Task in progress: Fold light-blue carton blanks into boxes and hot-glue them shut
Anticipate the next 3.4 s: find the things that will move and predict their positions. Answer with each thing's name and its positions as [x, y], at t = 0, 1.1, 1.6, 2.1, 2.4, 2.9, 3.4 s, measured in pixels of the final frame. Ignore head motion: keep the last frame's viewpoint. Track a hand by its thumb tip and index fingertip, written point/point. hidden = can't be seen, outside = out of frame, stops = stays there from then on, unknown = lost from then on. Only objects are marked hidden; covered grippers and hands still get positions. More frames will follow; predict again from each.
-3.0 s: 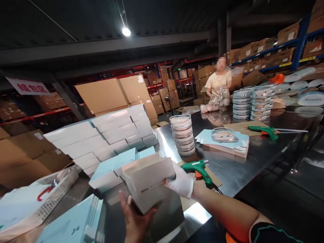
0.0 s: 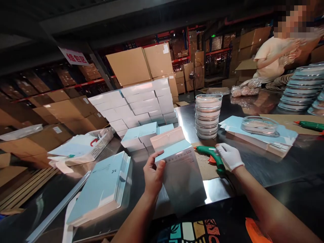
light-blue carton: [180, 174] [184, 174] [162, 145] [166, 146] [168, 148] [192, 165] [180, 167]
clear plastic product case: [209, 100] [209, 100] [209, 100] [204, 99] [195, 93] [187, 148] [181, 157]
left hand: [164, 159]/[163, 153] [175, 171]/[177, 164] [151, 149]/[137, 137] [162, 160]/[157, 155] [163, 162]/[157, 154] [178, 178]/[172, 162] [173, 172]/[168, 161]
right hand: [214, 143]/[213, 148] [197, 167]/[188, 161] [205, 108]/[206, 96] [208, 104]/[209, 103] [200, 94]/[201, 94] [182, 135]/[184, 137] [185, 168]/[187, 152]

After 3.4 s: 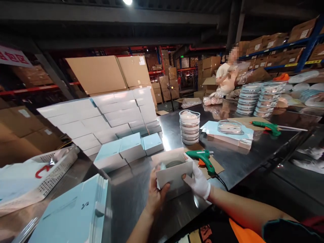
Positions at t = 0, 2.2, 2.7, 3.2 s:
left hand: [168, 182]/[160, 172] [166, 167]/[162, 162] [160, 164]/[158, 160] [166, 168]/[163, 163]
right hand: [181, 174]/[180, 158] [197, 166]/[200, 169] [199, 152]/[197, 159] unknown

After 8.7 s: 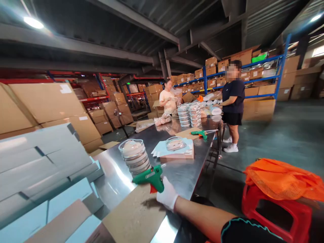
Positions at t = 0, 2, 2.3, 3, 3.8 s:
light-blue carton: hidden outside [108, 233] outside outside

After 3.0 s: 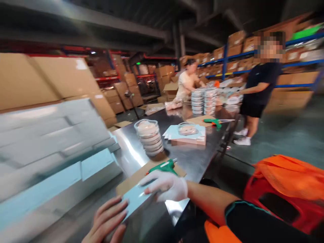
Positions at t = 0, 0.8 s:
light-blue carton: [142, 209] [126, 217]
right hand: [155, 211]/[148, 197] [145, 210]/[137, 173]

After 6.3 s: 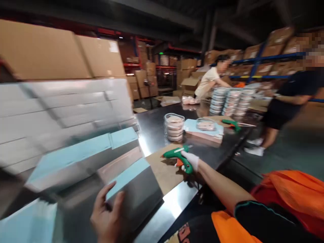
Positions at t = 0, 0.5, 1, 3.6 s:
light-blue carton: [132, 192] [141, 186] [142, 195] [55, 150]
right hand: [181, 151]/[180, 160] [150, 174]/[148, 159] [155, 194]/[150, 173] [151, 190]/[147, 190]

